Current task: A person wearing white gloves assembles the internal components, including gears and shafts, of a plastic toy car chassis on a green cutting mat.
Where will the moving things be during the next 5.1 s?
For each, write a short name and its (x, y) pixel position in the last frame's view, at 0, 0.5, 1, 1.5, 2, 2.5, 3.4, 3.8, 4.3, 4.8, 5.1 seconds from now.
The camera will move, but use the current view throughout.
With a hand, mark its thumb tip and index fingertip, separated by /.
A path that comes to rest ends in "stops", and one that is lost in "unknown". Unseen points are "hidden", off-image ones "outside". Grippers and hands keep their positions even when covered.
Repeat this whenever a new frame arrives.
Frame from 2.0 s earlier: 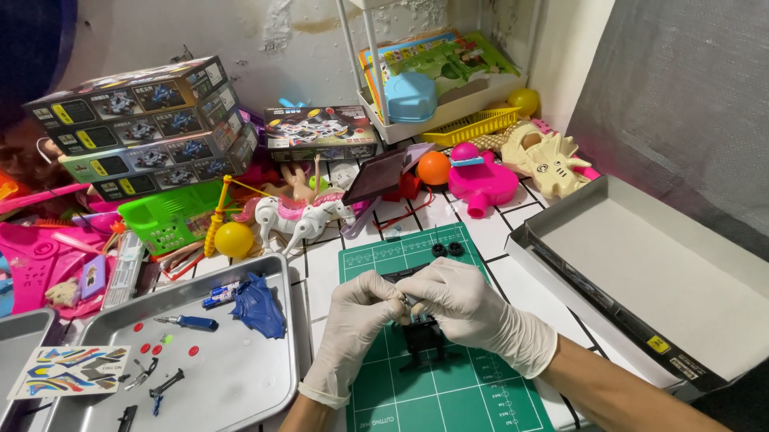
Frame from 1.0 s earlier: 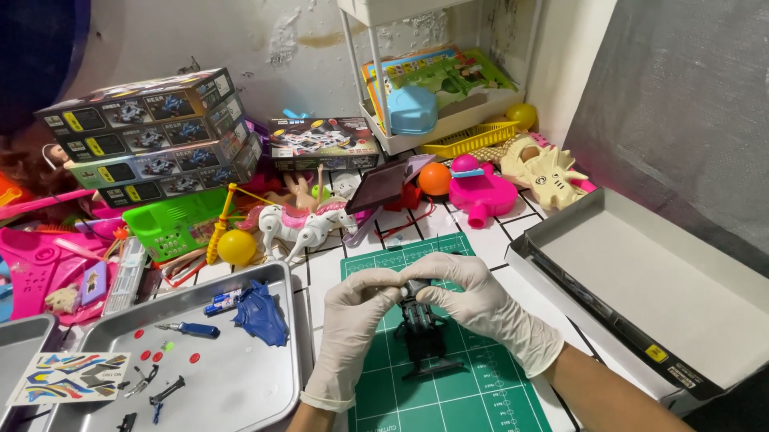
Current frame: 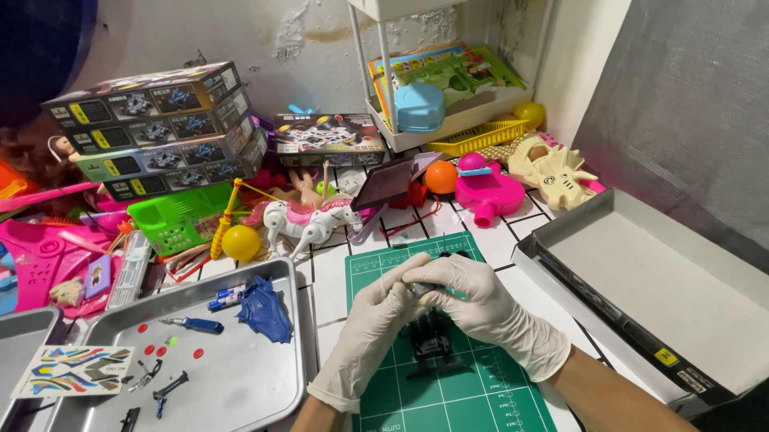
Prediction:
small silver motor: (419, 289) (416, 290) (418, 294) (417, 298) (415, 299) (422, 286) (419, 291) (421, 288) (423, 284) (363, 263) (345, 251)
left hand: (406, 287)/(425, 259) (400, 282)/(429, 256) (407, 291)/(437, 257) (405, 298)/(435, 261) (404, 299)/(439, 261) (392, 275)/(421, 249) (408, 292)/(417, 253) (418, 291)/(416, 258) (417, 287)/(414, 257) (380, 267)/(365, 242) (358, 260)/(335, 233)
right hand: (421, 297)/(410, 277) (413, 290)/(402, 270) (416, 291)/(401, 275) (418, 292)/(407, 278) (416, 295)/(407, 279) (424, 290)/(412, 269) (425, 293)/(411, 276) (419, 296)/(405, 281) (417, 293)/(404, 273) (470, 225)/(471, 202) (473, 234)/(470, 204)

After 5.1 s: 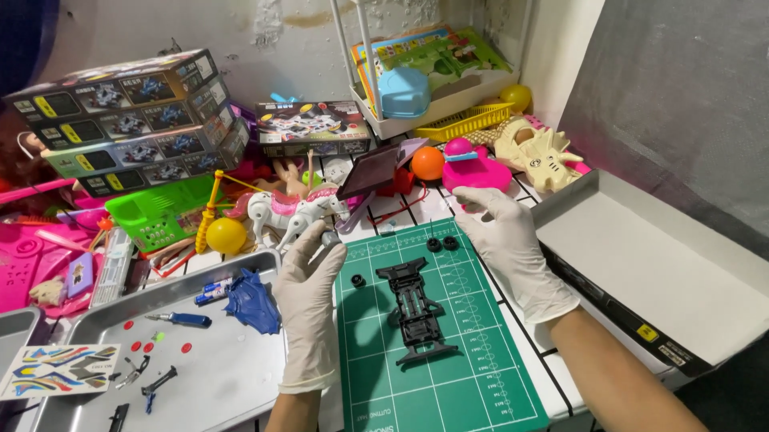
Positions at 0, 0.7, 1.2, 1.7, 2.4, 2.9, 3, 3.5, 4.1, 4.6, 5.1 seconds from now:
small silver motor: (329, 239) (357, 265) (364, 283) (376, 300) (376, 299) (376, 303) (377, 302) (379, 306) (376, 302) (374, 308) (374, 308)
left hand: (343, 247)/(319, 222) (367, 276)/(355, 246) (371, 293)/(370, 267) (382, 323)/(381, 284) (384, 322)/(378, 284) (383, 324)/(379, 288) (383, 321)/(380, 288) (387, 321)/(381, 293) (379, 321)/(381, 286) (278, 271)/(292, 261) (123, 394)/(120, 376)
right hand: (459, 218)/(455, 187) (445, 231)/(443, 204) (444, 227)/(444, 210) (447, 228)/(445, 210) (448, 227)/(446, 212) (449, 229)/(445, 212) (449, 230)/(445, 213) (449, 230)/(445, 213) (448, 229)/(445, 214) (452, 225)/(452, 195) (452, 218)/(451, 196)

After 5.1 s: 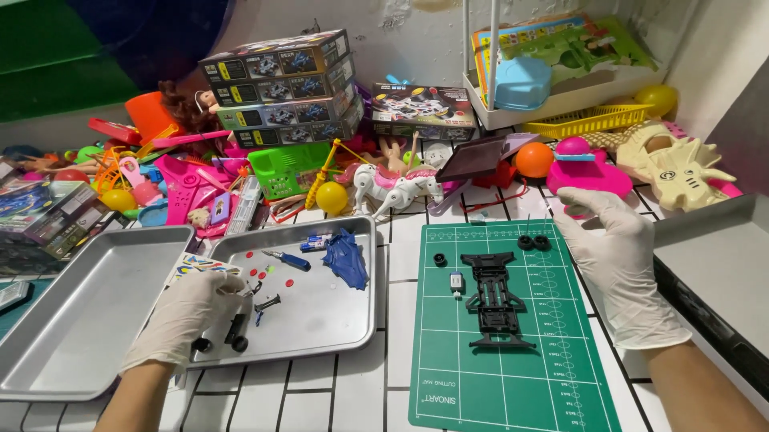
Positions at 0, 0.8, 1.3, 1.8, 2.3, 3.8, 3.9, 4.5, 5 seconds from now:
flat black plastic bar: (233, 329) (233, 329) (233, 329) (233, 329) (230, 331) (247, 309) stops
left hand: (242, 302)/(241, 288) (232, 288)/(242, 280) (237, 283)/(253, 275) (236, 300)/(233, 296) (230, 331)/(231, 321) (256, 281)/(261, 274) (265, 280)/(279, 267) (267, 272)/(273, 268) (266, 257)/(263, 246)
right hand: (557, 211)/(561, 188) (556, 211)/(561, 190) (555, 211)/(560, 191) (555, 213)/(560, 191) (553, 214)/(560, 192) (554, 214)/(560, 193) (556, 214)/(562, 192) (561, 211)/(565, 191) (549, 230)/(557, 197)

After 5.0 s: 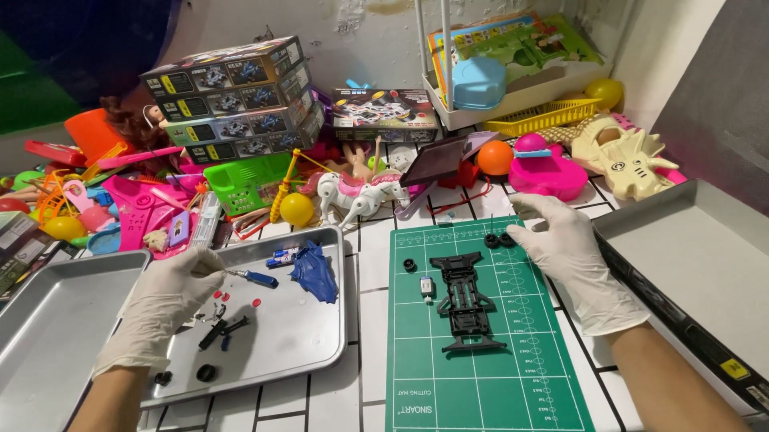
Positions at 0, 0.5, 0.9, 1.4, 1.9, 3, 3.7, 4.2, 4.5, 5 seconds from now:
small green gear: hidden hidden hidden hidden (456, 282) hidden (468, 310) (465, 305) (465, 311) hidden
black wheel with metal axle: (507, 240) (507, 240) (508, 235) (511, 253) (523, 296) (521, 321) stops
left hand: (226, 280)/(222, 269) (436, 246)/(441, 233) (462, 270)/(463, 255) (458, 269)/(457, 249) (454, 287)/(461, 277) (465, 313)/(453, 307) (465, 310)/(477, 300) (460, 308)/(473, 301) (461, 315)/(469, 312) (467, 316)/(465, 318)
right hand: (509, 230)/(513, 197) (518, 213)/(512, 203) (501, 232)/(499, 223) (514, 255)/(497, 250) (517, 297)/(512, 299) (520, 311)/(515, 321) (516, 311)/(511, 318) stops

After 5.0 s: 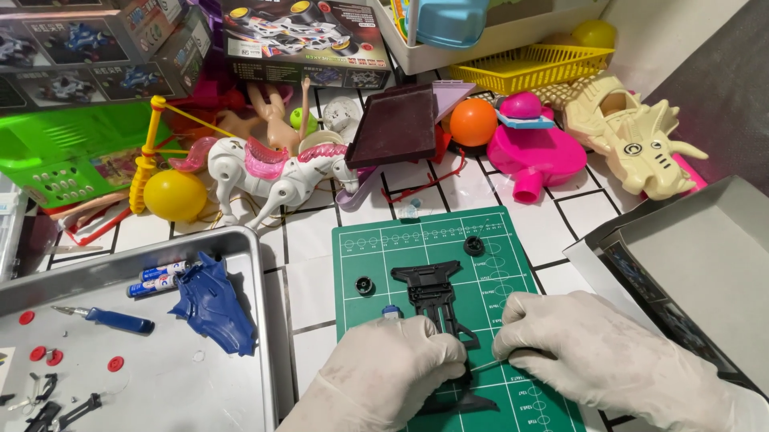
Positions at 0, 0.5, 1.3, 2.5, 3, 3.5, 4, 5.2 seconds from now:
black toy car chassis: (441, 332) (439, 332) (442, 316) (449, 308) (441, 307) (449, 308) (458, 307) (454, 301)
black wheel with metal axle: (509, 358) (504, 361) (500, 350) (489, 343) (476, 343) (479, 346) (483, 347) (488, 339)
left hand: (456, 377)/(450, 373) (436, 368)/(454, 364) (447, 344)/(453, 347) (449, 338)/(458, 345) (447, 343)/(465, 339) (459, 340)/(467, 344) (474, 345)/(473, 348) (464, 328)/(480, 337)
right hand: (514, 359)/(500, 362) (511, 361)/(499, 364) (510, 355)/(491, 353) (513, 335)/(482, 340) (530, 335)/(472, 344) (524, 337)/(471, 347) (532, 336)/(477, 346) (513, 328)/(488, 333)

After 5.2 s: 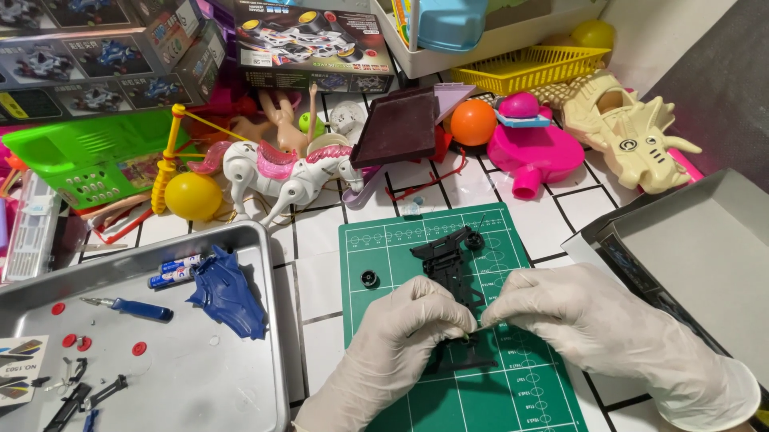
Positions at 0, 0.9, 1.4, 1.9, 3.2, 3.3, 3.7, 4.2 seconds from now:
black toy car chassis: (453, 294) (461, 289) (458, 283) (448, 267) (441, 308) (442, 303) (451, 266) (426, 269)
small green gear: hidden hidden (464, 322) (454, 299) (454, 291) (452, 286) (469, 256) (449, 272)
black wheel with metal axle: (484, 329) (487, 324) (482, 315) (474, 297) (494, 287) (496, 277) (507, 262) (472, 275)
left hand: (459, 317)/(474, 325) (456, 315)/(471, 318) (463, 315)/(461, 305) (458, 310)/(452, 286) (417, 279)/(383, 241) (419, 284)/(380, 240) (392, 253)/(448, 322) (375, 253)/(431, 261)
right hand: (507, 318)/(484, 323) (509, 316)/(487, 319) (505, 316)/(481, 312) (494, 305)/(473, 290) (491, 299)/(469, 290) (492, 289)/(470, 288) (515, 270)/(492, 259) (500, 276)/(471, 271)

